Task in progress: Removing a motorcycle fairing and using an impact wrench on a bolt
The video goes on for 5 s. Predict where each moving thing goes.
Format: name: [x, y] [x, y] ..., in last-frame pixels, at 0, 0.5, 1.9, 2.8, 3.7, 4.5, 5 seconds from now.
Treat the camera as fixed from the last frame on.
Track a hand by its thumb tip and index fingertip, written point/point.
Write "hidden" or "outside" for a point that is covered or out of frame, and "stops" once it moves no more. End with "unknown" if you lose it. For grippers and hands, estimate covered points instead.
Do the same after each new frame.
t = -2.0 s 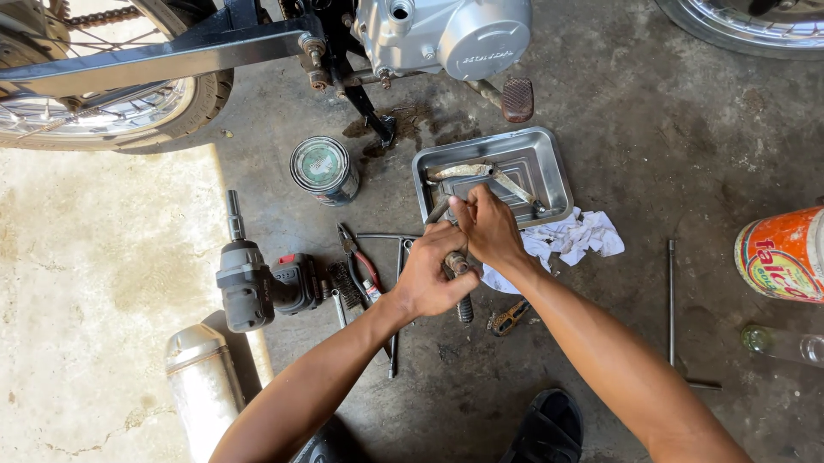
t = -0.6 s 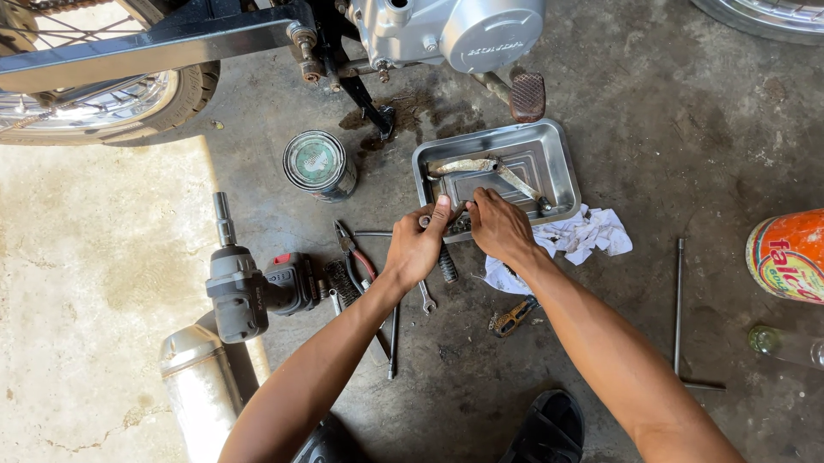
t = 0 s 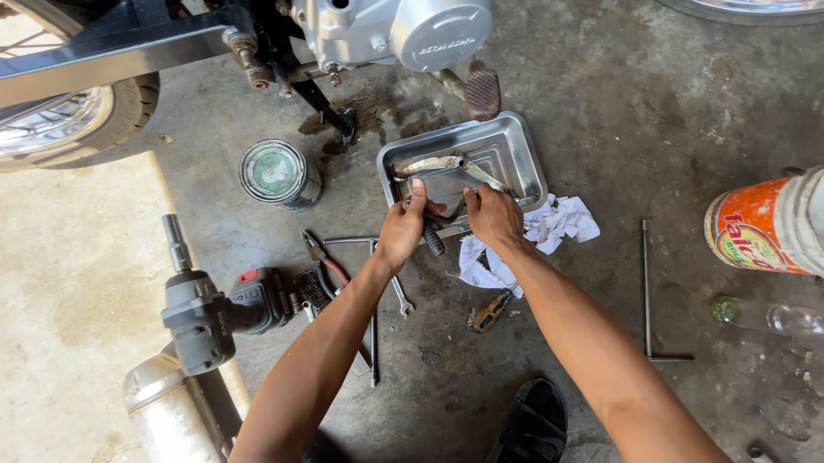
metal pedal lever with ribbed rubber grip: [440, 221] [429, 203] [433, 203] hidden hidden hidden hidden
left hand: [420, 179]/[442, 214] [399, 171]/[422, 194] [418, 184]/[413, 175] [638, 311]/[635, 314] outside outside outside
right hand: [465, 191]/[480, 207] [462, 204]/[469, 182] [499, 224]/[503, 206] [648, 373]/[646, 355] outside outside outside

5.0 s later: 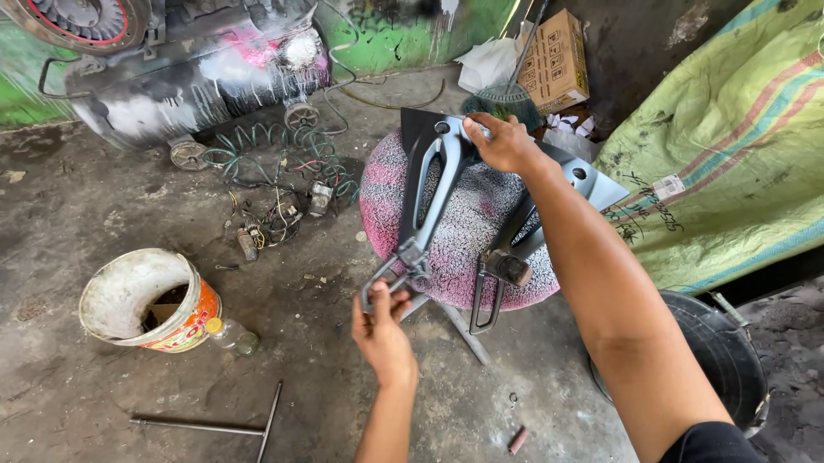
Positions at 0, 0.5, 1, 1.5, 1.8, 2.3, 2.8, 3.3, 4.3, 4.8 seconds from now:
gray footrest bracket fairing: [429, 189] [424, 193] [396, 176] [264, 194] [83, 291] outside outside outside hidden hidden
left hand: [383, 289]/[386, 283] [346, 280]/[356, 282] [315, 236]/[310, 268] [157, 314]/[131, 347] outside outside unknown
right hand: [465, 122]/[468, 114] [470, 129]/[480, 137] [468, 99]/[471, 106] [371, 90]/[390, 126] [223, 179]/[258, 215] outside outside outside outside outside

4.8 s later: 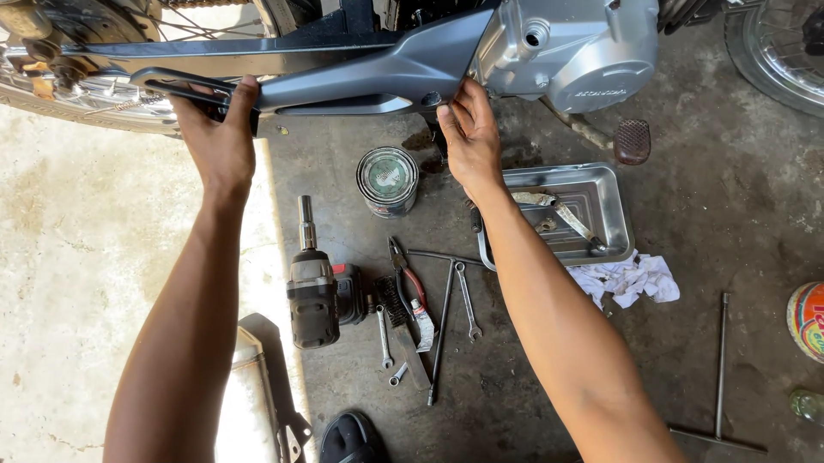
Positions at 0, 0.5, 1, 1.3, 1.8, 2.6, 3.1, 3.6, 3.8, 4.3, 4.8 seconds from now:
gray footrest bracket fairing: [354, 82] [349, 72] [347, 74] [348, 71] [351, 77] [354, 72] [355, 74] [349, 73] [351, 75] [348, 75] [346, 51]
left hand: [246, 75]/[214, 94] [238, 62]/[200, 83] [235, 58]/[197, 77] [228, 56]/[195, 76] [235, 74]/[217, 93] [233, 58]/[217, 62] [234, 70]/[228, 75] [197, 74]/[225, 82] [203, 81]/[232, 97] [216, 64]/[217, 69] [214, 10]/[175, 15]
right hand: [441, 105]/[451, 79] [441, 98]/[452, 70] [440, 99]/[450, 71] [440, 97]/[451, 70] [441, 93]/[458, 65] [447, 88]/[458, 62] [448, 86]/[459, 55] [447, 87]/[461, 58] [447, 86]/[461, 57] [445, 90]/[457, 64] [441, 95]/[452, 78]

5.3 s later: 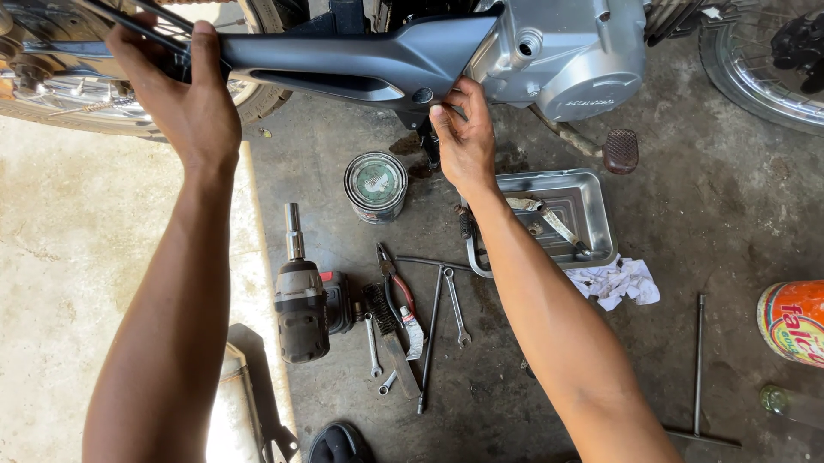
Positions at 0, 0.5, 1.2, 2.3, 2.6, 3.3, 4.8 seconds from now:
gray footrest bracket fairing: [337, 66] [338, 77] [339, 77] [340, 68] [340, 81] stops
left hand: [196, 28]/[157, 26] [199, 62]/[169, 69] [229, 71]/[167, 73] [275, 29]/[247, 42] [273, 61]/[278, 79] [276, 70]/[289, 80] [275, 52]/[280, 73]
right hand: [435, 105]/[447, 83] [436, 105]/[449, 78] [436, 102]/[450, 72] [433, 106]/[451, 78] [438, 102]/[455, 70] [439, 99]/[459, 67] [437, 108]/[452, 80]

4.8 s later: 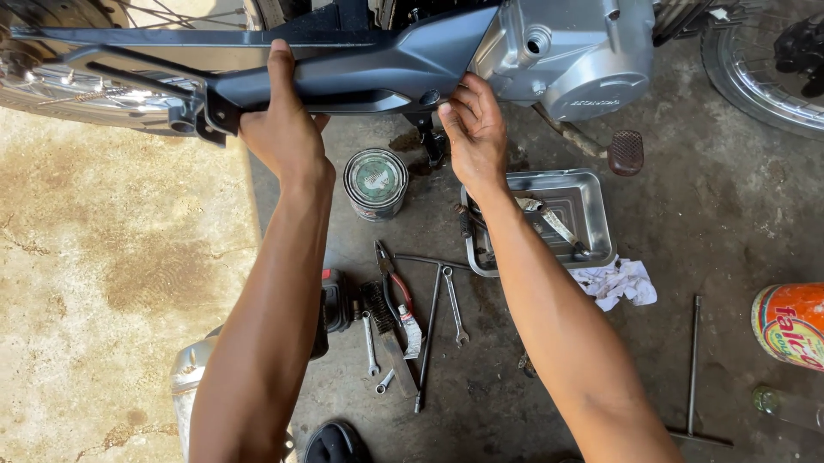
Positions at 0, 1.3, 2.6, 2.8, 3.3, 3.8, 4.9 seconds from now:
gray footrest bracket fairing: [345, 80] [373, 139] [602, 294] [595, 294] [594, 295] [589, 293] [593, 300]
left hand: [278, 46]/[281, 67] [306, 103]/[292, 142] [577, 268]/[551, 276] [569, 274]/[544, 279] [566, 276]/[548, 281] [561, 286]/[555, 298] [287, 206]/[274, 209]
right hand: [442, 106]/[457, 78] [467, 167]/[482, 137] [643, 312]/[656, 316] [642, 315]/[650, 321] [635, 310]/[644, 319] [637, 310]/[647, 321] [632, 230]/[639, 224]

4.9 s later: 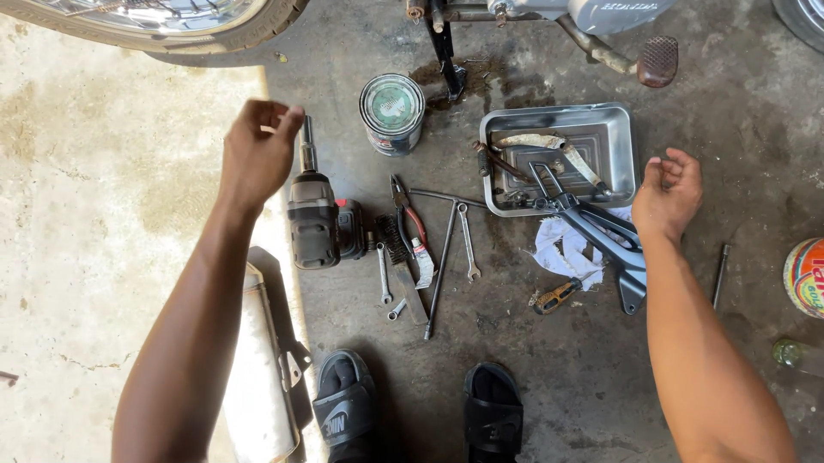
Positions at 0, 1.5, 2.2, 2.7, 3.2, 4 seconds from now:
cordless impact wrench: [315, 221] [313, 220] [397, 209] [470, 148] [456, 134] [434, 136]
left hand: [299, 103]/[288, 113] [315, 168]/[336, 177] [404, 147]/[412, 164] [379, 125]/[372, 143] [348, 135]/[349, 154] [348, 107]/[354, 127]
right hand: [657, 160]/[666, 153] [431, 232]/[427, 215] [351, 232]/[373, 207] [432, 142]/[426, 135] [419, 120]/[420, 115] [387, 127]/[395, 119]

